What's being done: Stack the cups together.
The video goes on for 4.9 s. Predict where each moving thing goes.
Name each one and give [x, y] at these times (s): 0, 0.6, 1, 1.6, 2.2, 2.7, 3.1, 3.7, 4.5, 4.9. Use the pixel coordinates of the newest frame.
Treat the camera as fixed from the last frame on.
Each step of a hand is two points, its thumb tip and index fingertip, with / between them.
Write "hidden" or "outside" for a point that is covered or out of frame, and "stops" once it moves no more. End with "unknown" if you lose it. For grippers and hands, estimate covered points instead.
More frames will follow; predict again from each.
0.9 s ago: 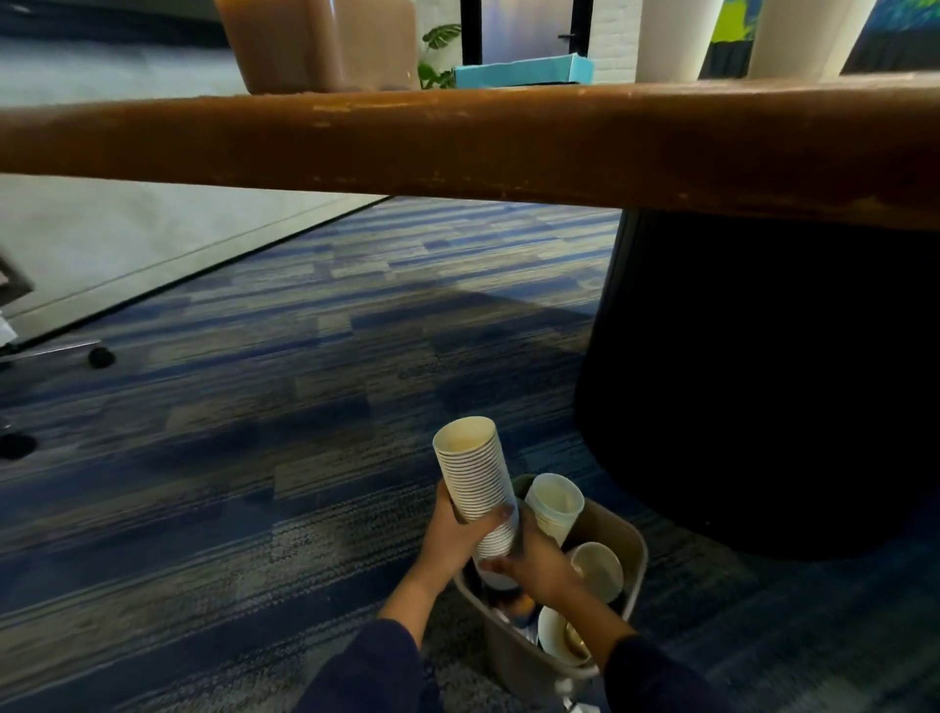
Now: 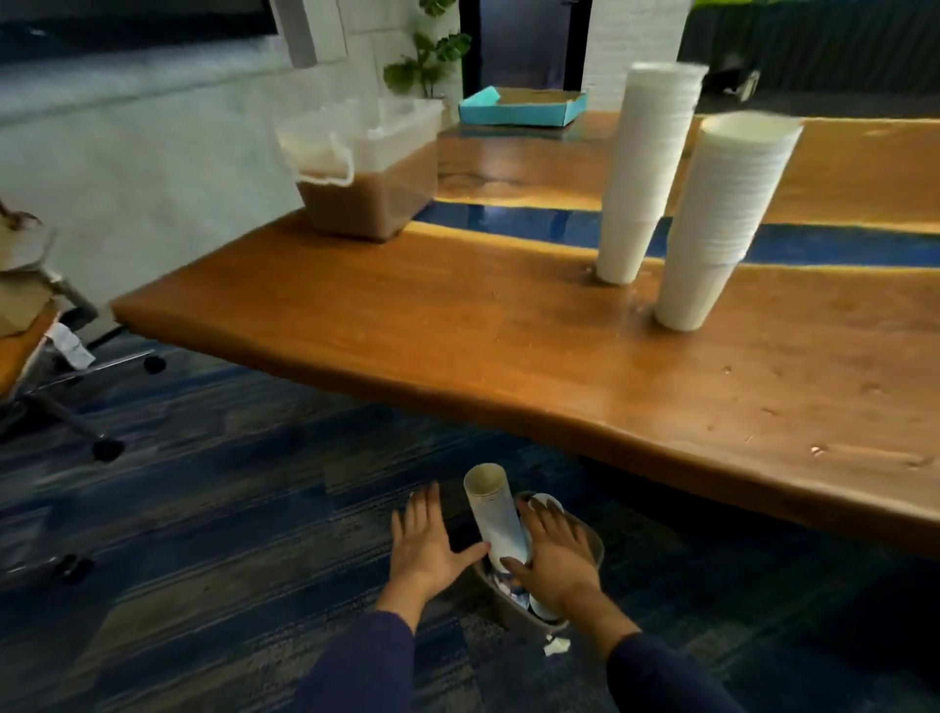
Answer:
taller stack of white paper cups: [643, 173] [643, 173] [643, 173] [643, 173] [635, 211] [632, 221] [611, 235] [434, 327] [437, 494] [490, 526]
shorter stack of white paper cups: [723, 221] [723, 221] [723, 221] [692, 249] [694, 261] [713, 235] [723, 245] [542, 315] [516, 499] [546, 540]
left hand: [489, 536]/[429, 475] [612, 401]/[481, 301] [637, 241]/[540, 191] [639, 196]/[573, 156] [674, 197]/[621, 168] [698, 200]/[629, 169] [691, 232]/[588, 178] [467, 337]/[392, 258] [467, 544]/[421, 445] [505, 567]/[478, 505]
right hand: [500, 549]/[520, 486] [623, 408]/[659, 303] [669, 276]/[746, 221] [658, 264]/[712, 206] [660, 264]/[704, 234] [678, 245]/[753, 165] [698, 286]/[755, 196] [473, 361]/[562, 266] [477, 567]/[529, 458] [514, 575]/[545, 524]

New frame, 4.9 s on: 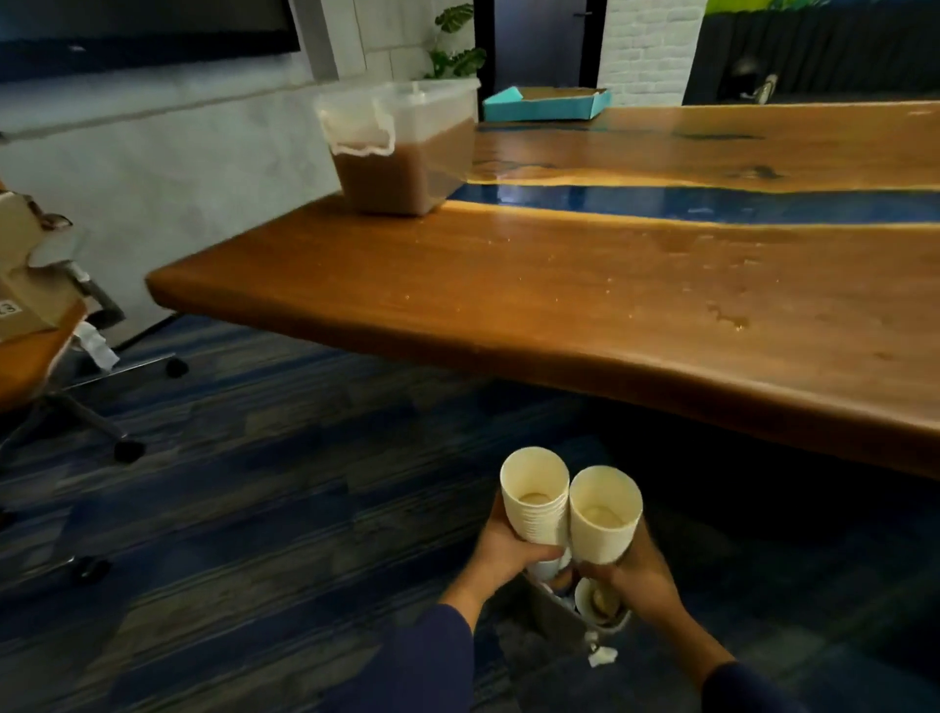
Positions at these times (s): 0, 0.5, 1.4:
taller stack of white paper cups: [539, 515] [575, 530] [566, 552]
shorter stack of white paper cups: [602, 529] [619, 552] [609, 572]
left hand: [563, 555]/[527, 489] [589, 551]/[559, 503] [590, 567]/[542, 520]
right hand: [572, 565]/[603, 510] [588, 580]/[634, 545] [589, 568]/[615, 543]

